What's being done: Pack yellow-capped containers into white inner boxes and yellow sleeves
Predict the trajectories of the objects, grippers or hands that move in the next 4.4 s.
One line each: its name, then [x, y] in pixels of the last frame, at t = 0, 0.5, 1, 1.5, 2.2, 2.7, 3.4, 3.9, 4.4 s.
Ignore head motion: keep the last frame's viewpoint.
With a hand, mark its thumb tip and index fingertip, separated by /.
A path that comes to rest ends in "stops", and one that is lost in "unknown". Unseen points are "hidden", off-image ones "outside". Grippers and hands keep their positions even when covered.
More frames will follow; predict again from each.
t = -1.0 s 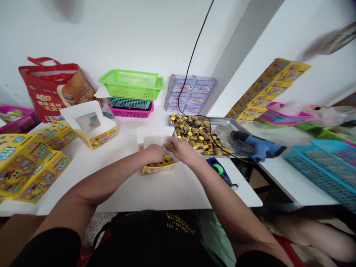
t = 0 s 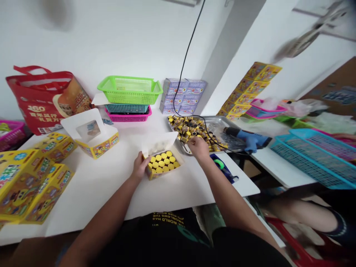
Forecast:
yellow display box with white lid: [162, 163] [160, 171] [162, 172] [160, 175] stops
first handful of yellow-capped containers: hidden hidden hidden [194, 133] [185, 155] [196, 165] [174, 175] [171, 169] [171, 170]
left hand: [150, 157]/[148, 154] [144, 156]/[147, 161] [143, 153]/[149, 158] [143, 155]/[140, 154] [180, 163]/[167, 161] unknown
right hand: [189, 142]/[189, 142] [181, 139]/[183, 134] [175, 137]/[178, 136] [191, 128]/[190, 130] [190, 151]/[189, 151] [193, 165]/[180, 162] [167, 174]/[166, 169] [171, 166]/[173, 162] [172, 165]/[171, 163]

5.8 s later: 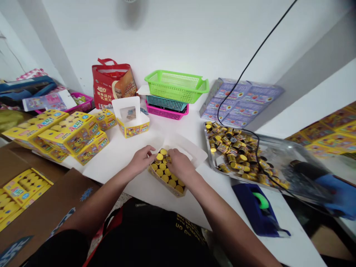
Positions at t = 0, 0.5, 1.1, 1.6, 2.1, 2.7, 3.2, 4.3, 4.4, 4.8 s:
yellow display box with white lid: [170, 171] [172, 169] [174, 169] [179, 168] stops
first handful of yellow-capped containers: [166, 157] [175, 160] [164, 160] stops
yellow-capped container: hidden hidden hidden hidden [184, 174] [181, 170] [166, 173] stops
left hand: [155, 154]/[154, 151] [156, 166]/[156, 154] [164, 149]/[162, 152] [171, 143]/[173, 149] [165, 148]/[171, 155] [165, 148]/[171, 157] [156, 141]/[169, 153] [159, 143]/[169, 154] [159, 143]/[169, 154] [157, 139]/[169, 149]
right hand: [170, 163]/[167, 157] [171, 163]/[175, 159] [169, 166]/[166, 154] [225, 167]/[227, 165] [182, 174]/[183, 170] [175, 169]/[177, 169] [214, 148]/[214, 147] [197, 157]/[196, 156] [204, 152]/[203, 154] [221, 150]/[225, 144]

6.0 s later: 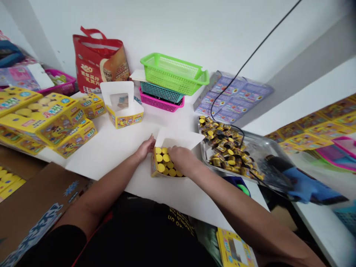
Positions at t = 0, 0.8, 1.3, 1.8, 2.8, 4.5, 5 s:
left hand: [153, 134]/[161, 145] [155, 135]/[160, 147] [156, 136]/[162, 146] [157, 136]/[163, 146] [161, 142]/[163, 147] [159, 139]/[160, 145] [156, 135]/[159, 147]
right hand: [178, 159]/[172, 153] [173, 153]/[174, 151] [183, 157]/[185, 155] [182, 157]/[182, 155] [215, 160]/[216, 159] [205, 126]/[209, 123] [201, 135]/[205, 135]

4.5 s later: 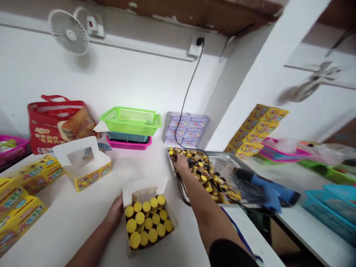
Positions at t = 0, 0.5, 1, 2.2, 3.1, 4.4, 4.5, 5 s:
second handful of yellow-capped containers: hidden hidden [196, 166] [116, 223] [133, 259] [144, 227] [144, 229] [149, 230]
left hand: [130, 192]/[134, 198] [124, 189]/[133, 200] [118, 189]/[124, 198] [108, 196]/[125, 201] [142, 224]/[151, 239] [154, 240]/[150, 223] [148, 237]/[147, 224] [152, 207]/[148, 210]
right hand: [175, 160]/[177, 155] [174, 170]/[177, 170] [187, 164]/[190, 161] [156, 205]/[158, 204] [138, 257]/[136, 231] [154, 225]/[157, 220] [157, 229]/[159, 223] [152, 233]/[152, 224]

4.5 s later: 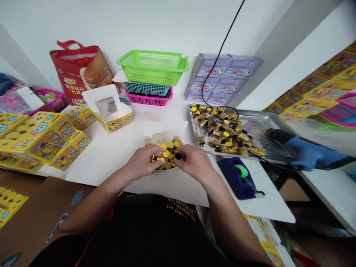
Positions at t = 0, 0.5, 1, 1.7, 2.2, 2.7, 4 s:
second handful of yellow-capped containers: [161, 156] [166, 154] [161, 156] [169, 150] [161, 156] [169, 159] [163, 154]
left hand: [165, 159]/[164, 153] [169, 139]/[165, 143] [165, 146]/[160, 149] [176, 151]/[171, 150] [166, 141]/[160, 145] [175, 134]/[172, 142] [167, 139]/[164, 141]
right hand: [172, 159]/[174, 156] [168, 156]/[168, 153] [168, 162]/[169, 163] [173, 156]/[176, 149] [167, 165]/[168, 158] [170, 155]/[172, 150] [210, 139]/[211, 135]

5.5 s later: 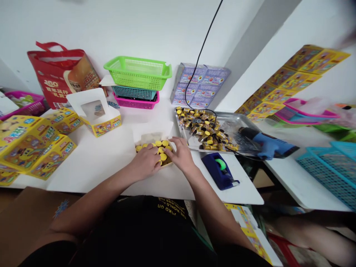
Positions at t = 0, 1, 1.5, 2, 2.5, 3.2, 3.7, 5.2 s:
yellow display box with white lid: [154, 154] [155, 153] [154, 153] [155, 151] [155, 151] [160, 152] [156, 153] [156, 172]
yellow-capped container: hidden hidden [195, 141] [170, 153] [169, 150] [172, 156] stops
left hand: [159, 161]/[157, 164] [149, 171]/[134, 142] [146, 169]/[136, 148] [170, 156]/[168, 149] [170, 155]/[170, 150] [158, 153]/[158, 149] [147, 166]/[137, 147] [137, 166]/[135, 159]
right hand: [164, 147]/[167, 142] [216, 144]/[218, 143] [196, 137]/[197, 135] [176, 155]/[177, 150] [188, 147]/[187, 148] [182, 151]/[182, 154] [170, 145]/[167, 141] [171, 163]/[171, 160]

